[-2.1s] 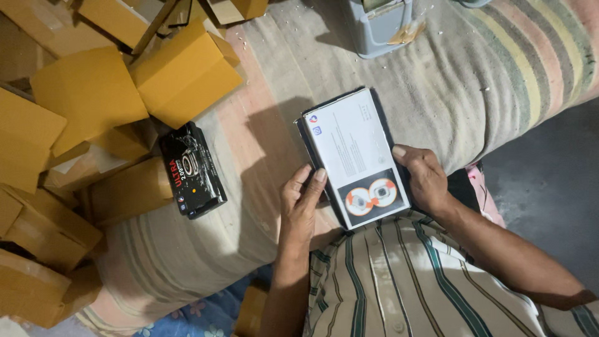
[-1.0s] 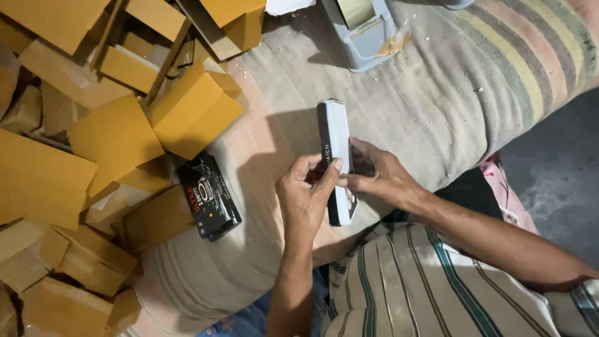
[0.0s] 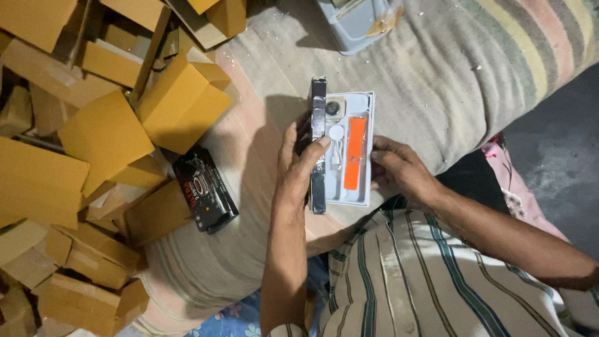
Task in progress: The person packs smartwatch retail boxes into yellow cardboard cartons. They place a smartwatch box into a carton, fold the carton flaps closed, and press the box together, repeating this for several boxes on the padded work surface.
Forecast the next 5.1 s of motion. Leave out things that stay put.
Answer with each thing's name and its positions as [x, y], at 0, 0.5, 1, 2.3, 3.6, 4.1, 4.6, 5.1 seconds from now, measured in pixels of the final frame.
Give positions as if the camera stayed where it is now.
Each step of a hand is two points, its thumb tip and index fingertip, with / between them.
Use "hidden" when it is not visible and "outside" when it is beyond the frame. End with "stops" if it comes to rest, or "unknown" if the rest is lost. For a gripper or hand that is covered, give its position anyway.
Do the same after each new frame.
black smartwatch box: [343, 147] [335, 149] [330, 150] [336, 149] [334, 142] [329, 148] [345, 168] [359, 177]
left hand: [323, 140]/[315, 113] [309, 143]/[307, 117] [303, 145]/[301, 121] [311, 145]/[307, 119] [366, 143]/[324, 109] [336, 175]/[313, 132] [325, 173]/[330, 161] [335, 176]/[338, 158]
right hand: [375, 157]/[357, 146] [348, 189]/[350, 154] [328, 187]/[327, 140] [369, 178]/[359, 157] [396, 171]/[385, 136] [387, 165]/[381, 139] [365, 162]/[359, 162] [370, 155]/[367, 123]

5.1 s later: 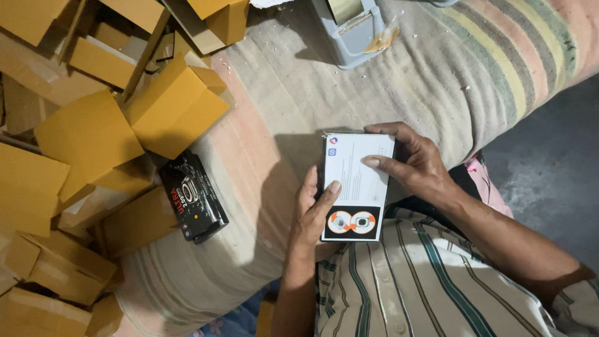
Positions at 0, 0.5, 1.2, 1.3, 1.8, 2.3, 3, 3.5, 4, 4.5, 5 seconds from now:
black smartwatch box: [357, 186] [347, 162] [324, 147] [324, 147] [325, 140] [333, 127] stops
strip of clear tape: hidden hidden hidden hidden hidden hidden [352, 32] [362, 51] [364, 47] [373, 61] [343, 159]
left hand: [337, 184]/[339, 166] [334, 187]/[328, 163] [365, 179]/[333, 130] [360, 172]/[326, 119] [359, 162]/[330, 106] [349, 77]/[350, 59] [342, 64]/[357, 53] [332, 60]/[354, 46] [359, 30]/[365, 35] [365, 56]/[362, 56] [337, 153]/[334, 143]
right hand: [371, 164]/[369, 133] [380, 156]/[369, 132] [383, 149]/[369, 119] [383, 149]/[368, 119] [392, 117]/[379, 91] [354, 2]/outside [360, 19]/outside [368, 42]/[387, 22] [370, 46]/[386, 35] [380, 73]/[395, 56] [354, 164]/[372, 154]

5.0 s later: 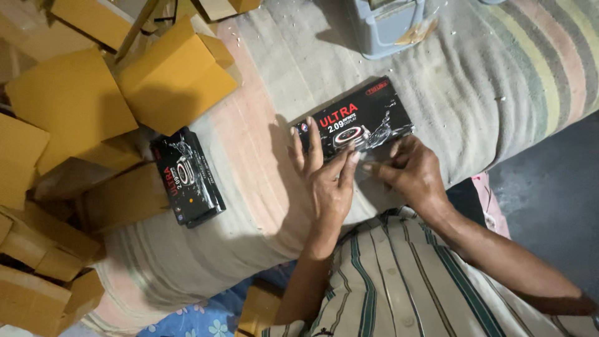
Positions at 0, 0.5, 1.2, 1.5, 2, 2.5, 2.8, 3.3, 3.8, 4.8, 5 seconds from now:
black smartwatch box: [351, 125] [353, 122] [361, 125] [358, 120] [334, 105] [330, 101] [329, 108] [333, 101] [316, 100] stops
strip of clear tape: [361, 161] [356, 159] [358, 161] [359, 151] [341, 107] hidden hidden hidden hidden hidden hidden
left hand: [356, 155]/[354, 144] [354, 149]/[331, 120] [354, 185]/[348, 120] [331, 169]/[343, 113] [325, 132]/[313, 112] [319, 124]/[303, 117] [322, 121]/[306, 119] [348, 102]/[332, 71] [324, 163]/[299, 94] [339, 30]/outside outside
right hand: [371, 168]/[392, 159] [368, 166]/[391, 160] [373, 172]/[388, 156] [367, 160]/[387, 145] [347, 108]/[367, 91] [337, 106]/[321, 92] [349, 108]/[326, 92] [413, 128]/[412, 86] [441, 129]/[438, 100] outside outside

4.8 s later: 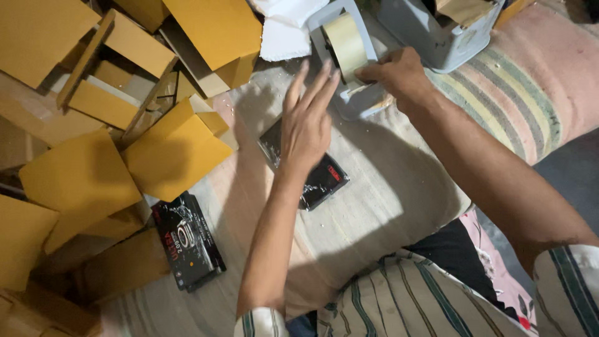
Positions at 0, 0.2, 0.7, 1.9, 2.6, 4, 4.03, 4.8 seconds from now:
strip of clear tape: hidden hidden [365, 107] [373, 111] [338, 204] [331, 204] [331, 204] [330, 209]
left hand: [322, 110]/[334, 80] [320, 67]/[350, 37] [328, 96]/[343, 70] [373, 100]/[372, 99] [333, 201]/[331, 189] [331, 189]/[282, 164] [330, 187]/[280, 162] [316, 222]/[311, 182]
right hand: [356, 71]/[367, 71] [360, 63]/[376, 63] [373, 106]/[379, 103] [377, 116]/[391, 114] [347, 211]/[363, 200] [332, 213]/[343, 207] [333, 213]/[344, 207] [337, 217]/[348, 203]

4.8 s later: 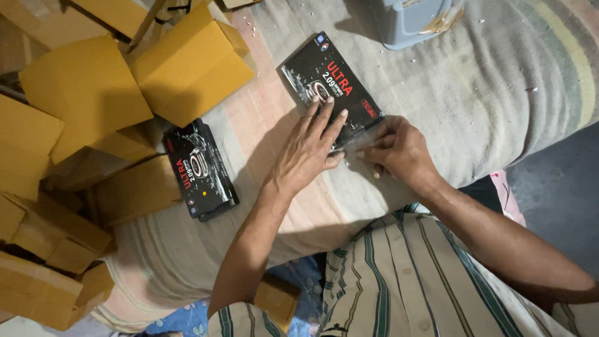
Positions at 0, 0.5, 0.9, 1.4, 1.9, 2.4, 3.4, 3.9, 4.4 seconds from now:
black smartwatch box: [332, 91] [334, 81] [349, 108] [327, 111] [305, 97] [303, 87] [355, 88] [350, 88] [342, 100]
strip of clear tape: [358, 143] [359, 128] [359, 131] [332, 118] hidden hidden hidden hidden hidden
left hand: [340, 157]/[341, 110] [334, 123]/[350, 97] [341, 141]/[330, 103] [323, 144]/[315, 94] [298, 109]/[288, 86] [309, 87]/[287, 78] [322, 160]/[285, 101] [344, 144]/[312, 96] [320, 140]/[275, 115]
right hand: [366, 153]/[379, 138] [364, 136]/[378, 120] [368, 138]/[398, 115] [337, 124]/[364, 97] [339, 98]/[363, 61] [326, 89]/[328, 68] [352, 114]/[338, 95] [441, 106]/[441, 80] [422, 111]/[413, 69]

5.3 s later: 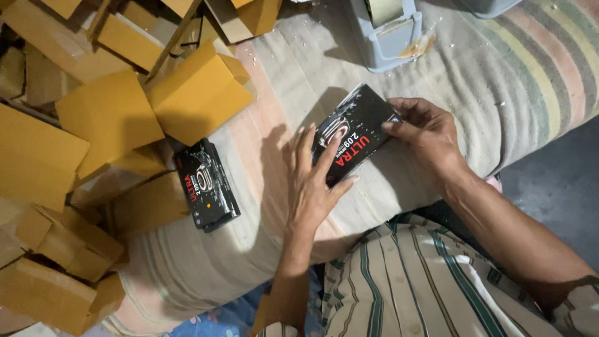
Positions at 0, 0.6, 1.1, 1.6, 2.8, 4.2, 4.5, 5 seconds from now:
black smartwatch box: [352, 134] [352, 122] [346, 129] [346, 129] [350, 125] [352, 124] [354, 126] [352, 130]
strip of clear tape: hidden hidden hidden [395, 46] [365, 163] [364, 157] [363, 157] [360, 150]
left hand: [354, 181]/[332, 132] [358, 136]/[342, 88] [382, 70]/[393, 43] [370, 67]/[386, 56] [359, 156]/[357, 146] [350, 134]/[298, 110] [344, 179]/[326, 125] [331, 174]/[334, 136]
right hand: [389, 126]/[388, 106] [438, 37]/[443, 20] [394, 7]/outside [405, 41]/[425, 18] [379, 168]/[391, 153] [374, 162]/[386, 149] [375, 165]/[386, 148] [364, 156]/[385, 134]

